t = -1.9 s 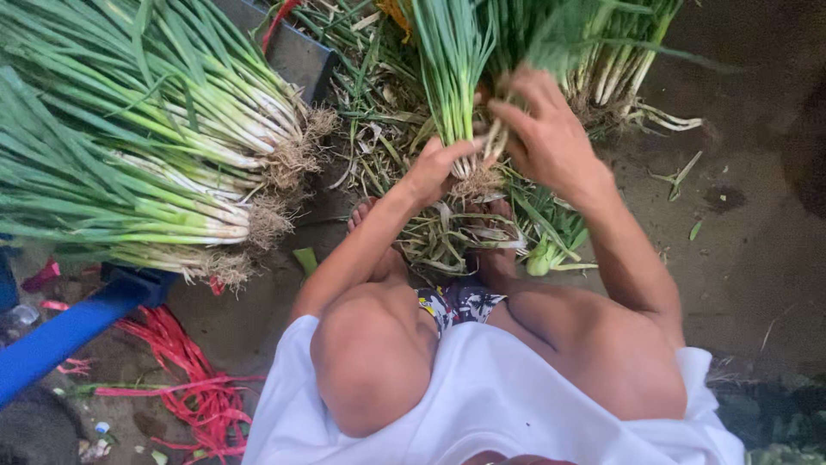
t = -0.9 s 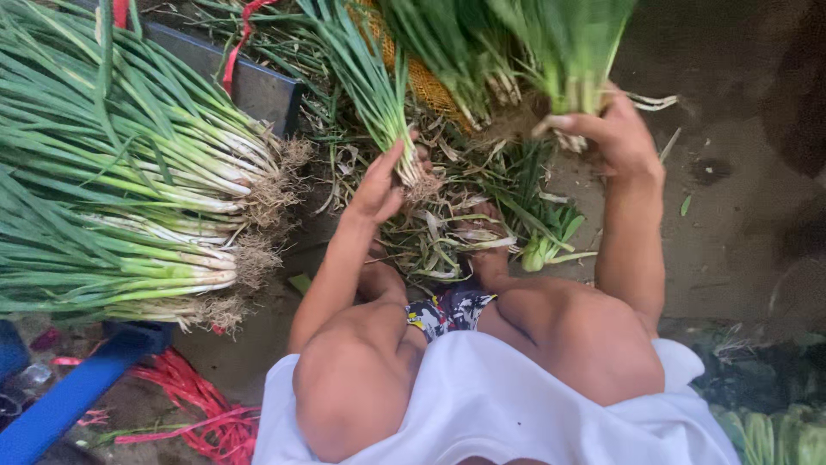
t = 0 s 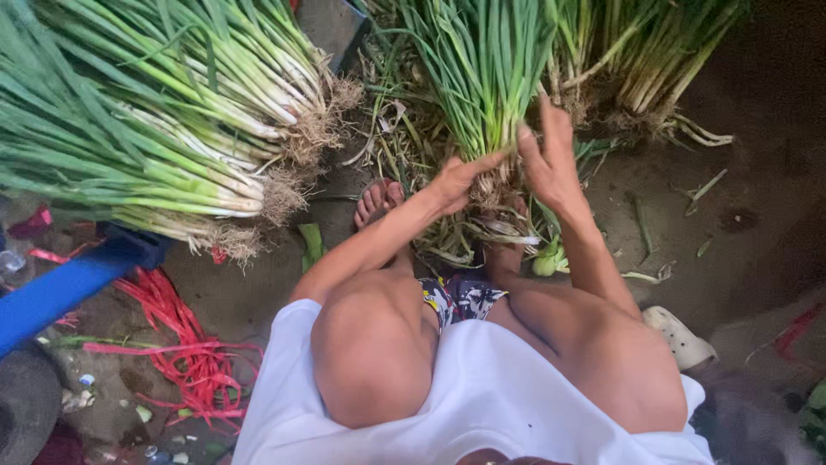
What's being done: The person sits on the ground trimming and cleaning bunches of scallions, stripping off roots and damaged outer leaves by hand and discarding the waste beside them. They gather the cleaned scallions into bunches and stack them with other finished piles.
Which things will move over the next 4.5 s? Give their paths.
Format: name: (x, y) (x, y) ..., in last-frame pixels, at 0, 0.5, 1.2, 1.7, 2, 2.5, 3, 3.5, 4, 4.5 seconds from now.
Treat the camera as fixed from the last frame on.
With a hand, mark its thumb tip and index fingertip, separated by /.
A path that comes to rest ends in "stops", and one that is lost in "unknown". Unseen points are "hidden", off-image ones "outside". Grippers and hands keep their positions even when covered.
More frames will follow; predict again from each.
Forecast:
bunch of scallions: (484, 90) (492, 101) (491, 105) (487, 104) (486, 104) (482, 102) (487, 103) (483, 102) (479, 100) (441, 56)
left hand: (496, 160)/(511, 150) (494, 162)/(510, 153) (499, 168)/(510, 156) (496, 168)/(502, 155) (489, 163)/(495, 152) (493, 164)/(501, 151) (485, 156)/(505, 155) (493, 151)/(502, 142) (482, 141)/(494, 136) (434, 135)/(459, 142)
right hand: (519, 127)/(541, 88) (529, 122)/(568, 80) (536, 120)/(540, 95) (514, 98)/(519, 95) (498, 170)/(502, 171) (522, 93)/(530, 85) (524, 132)/(533, 120) (472, 238)/(465, 223) (520, 152)/(526, 129) (506, 233)/(516, 236)

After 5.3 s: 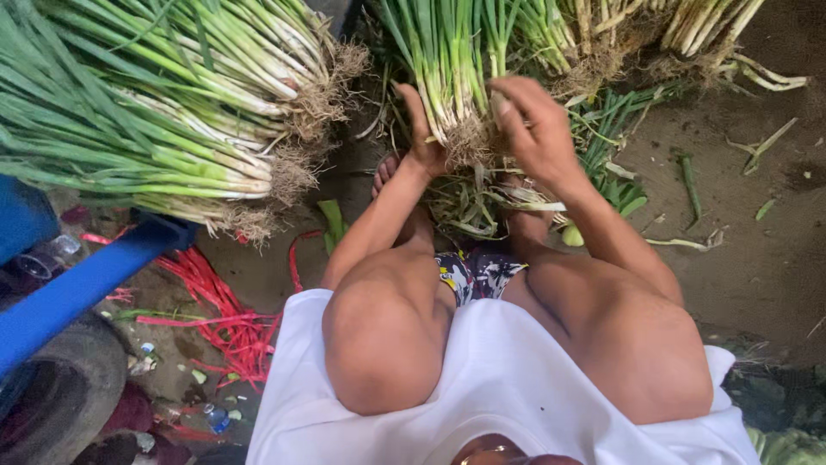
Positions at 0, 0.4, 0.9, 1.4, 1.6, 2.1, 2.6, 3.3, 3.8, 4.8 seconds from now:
bunch of scallions: (445, 62) (450, 53) (452, 56) (473, 6) outside outside (139, 37) (176, 97) hidden hidden
bunch of scallions: hidden hidden hidden hidden hidden outside outside outside (510, 16) (479, 13)
left hand: (398, 84)/(477, 70) (424, 92)/(461, 87) (423, 83)/(474, 75) (502, 80)/(530, 76) (505, 53)/(510, 22) (194, 132)/(158, 108) (162, 123)/(121, 52) (163, 117)/(103, 59) (490, 83)/(512, 83) (493, 53)/(517, 49)
right hand: (497, 111)/(491, 83) (466, 121)/(458, 101) (482, 124)/(487, 124) (487, 119)/(501, 61) (512, 81)/(507, 72) outside (243, 131)/(181, 21) (503, 28)/outside (520, 79)/(518, 56) (498, 202)/(494, 200)

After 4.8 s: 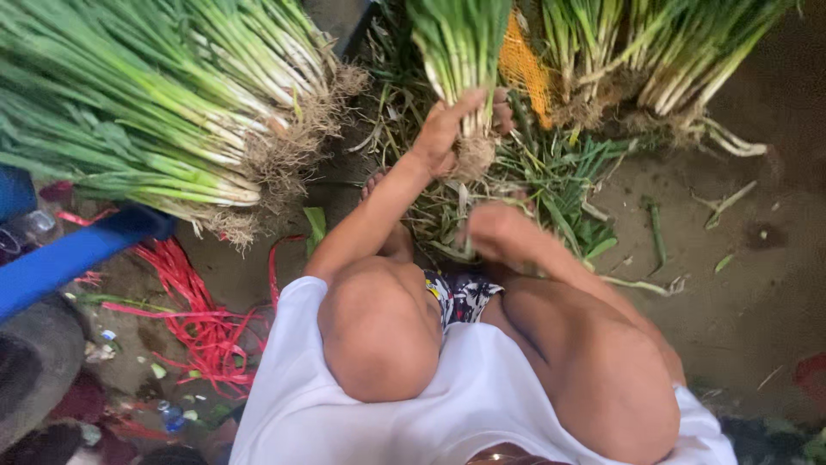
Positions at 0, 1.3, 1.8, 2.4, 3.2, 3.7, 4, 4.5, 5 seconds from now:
bunch of scallions: (462, 58) (481, 52) (509, 63) (511, 67) (506, 63) (500, 77) (504, 74) (486, 81) (478, 75)
left hand: (479, 92)/(503, 91) (494, 118)/(456, 53) (495, 135)/(471, 74) (509, 139)/(485, 89) (499, 141)/(477, 86) (495, 138)/(465, 68) (500, 124)/(498, 95) (487, 120)/(484, 104) (487, 124)/(479, 103)
right hand: (473, 231)/(469, 229) (490, 229)/(475, 212) (550, 130)/(554, 110) (540, 89)/(542, 83) (509, 112)/(525, 84) (482, 223)/(486, 219) (518, 133)/(506, 109) (525, 97)/(533, 67) (518, 86)/(516, 92)

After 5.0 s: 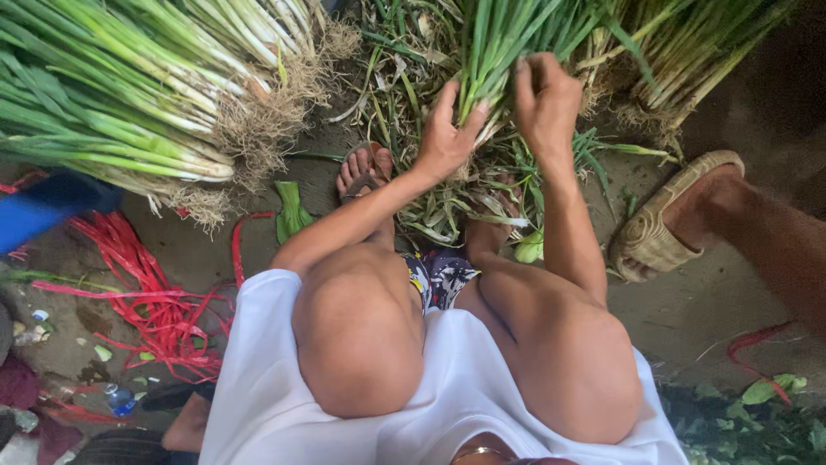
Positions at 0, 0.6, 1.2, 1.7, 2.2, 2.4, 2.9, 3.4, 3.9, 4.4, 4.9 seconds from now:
bunch of scallions: (493, 54) (487, 54) (489, 58) (498, 71) (506, 73) (464, 49) (439, 36) (428, 33) (422, 50) (428, 73) (423, 73)
handful of scallions: hidden hidden hidden hidden (590, 62) (590, 62) (577, 45) (532, 42) (535, 85) stops
left hand: (483, 105)/(475, 81) (475, 95)/(481, 91) (461, 101)/(470, 89) (464, 78)/(468, 66) (471, 89)/(479, 77) (439, 53)/(426, 48) (448, 68)/(473, 63) (454, 86)/(476, 94) (443, 101)/(452, 93) (460, 154)/(472, 122) (459, 108)/(470, 105)
right hand: (516, 66)/(513, 72) (500, 86)/(518, 49) (480, 105)/(484, 107) (446, 268)/(442, 263) (466, 184)/(456, 168) (446, 278)/(438, 274) (544, 59)/(616, 43) (507, 108)/(529, 76) (551, 131)/(573, 105) (530, 172)/(541, 155) (487, 189)/(487, 183)

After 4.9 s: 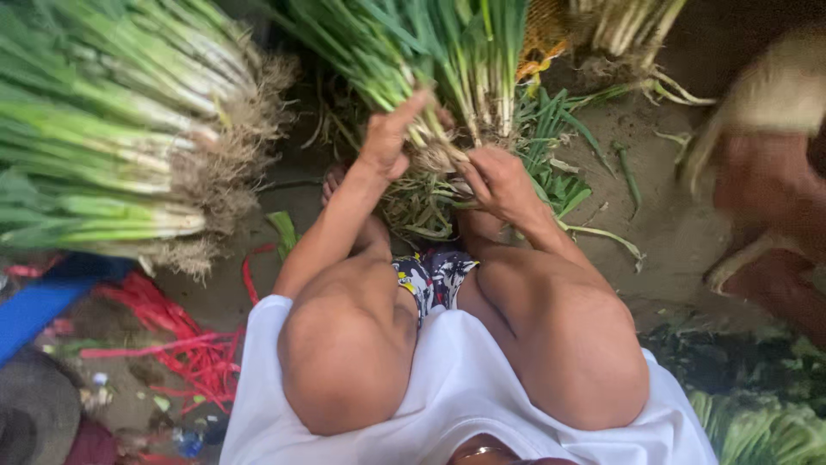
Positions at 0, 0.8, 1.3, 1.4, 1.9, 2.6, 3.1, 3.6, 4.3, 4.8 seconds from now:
bunch of scallions: (374, 67) (353, 77) (387, 82) (389, 82) (382, 85) (368, 86) (363, 67) (410, 78) (408, 70) (400, 65)
handful of scallions: (484, 62) (464, 48) (465, 44) (465, 44) (465, 44) (465, 44) (522, 40) hidden hidden hidden
left hand: (417, 92)/(430, 88) (404, 135)/(425, 102) (425, 135)/(447, 129) (428, 139)/(449, 131) (418, 137)/(443, 138) (392, 135)/(416, 107) (388, 144)/(417, 106) (445, 141)/(465, 130) (421, 136)/(448, 121) (433, 136)/(453, 131)
right hand: (466, 167)/(465, 161) (473, 128)/(483, 102) (442, 145)/(446, 101) (448, 149)/(447, 107) (442, 109)/(444, 107) (614, 137)/(612, 125) (517, 124)/(524, 93) (469, 75)/(486, 48) (523, 122)/(531, 103) (433, 125)/(459, 68)

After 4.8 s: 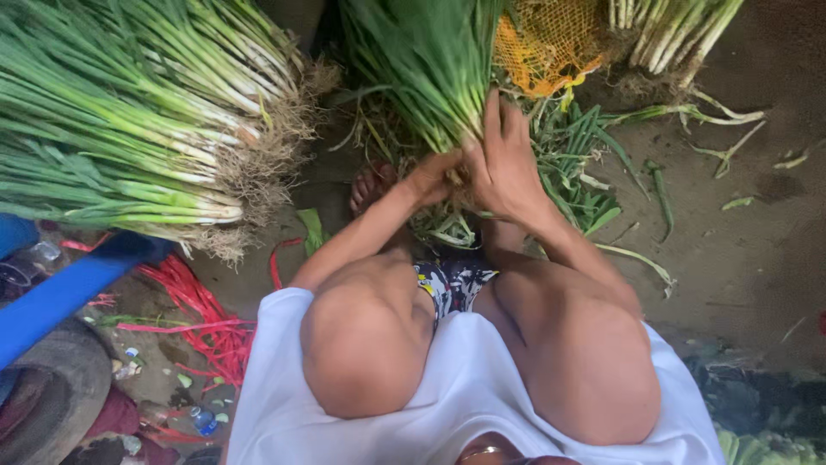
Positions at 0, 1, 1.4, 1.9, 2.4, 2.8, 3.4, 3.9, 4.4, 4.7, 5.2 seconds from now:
bunch of scallions: (439, 78) (434, 84) (428, 90) (423, 88) (428, 85) (429, 79) (423, 84) (425, 31) outside outside outside
left hand: (465, 148)/(486, 144) (460, 148)/(487, 146) (434, 145)/(472, 139) (428, 144)/(466, 128) (424, 141)/(465, 122) (430, 143)/(468, 127) (409, 143)/(454, 112) (441, 114)/(443, 75) (463, 36)/outside (504, 52)/(474, 12) (48, 175)/(8, 126)
right hand: (466, 137)/(496, 83) (466, 128)/(475, 124) (574, 188)/(575, 202) (455, 58)/(460, 58) (512, 88)/(502, 92) (487, 126)/(483, 129) (528, 161)/(528, 129) (489, 98)/(476, 54) (466, 41)/(478, 14) (479, 4)/(477, 22) (108, 107)/(146, 99)

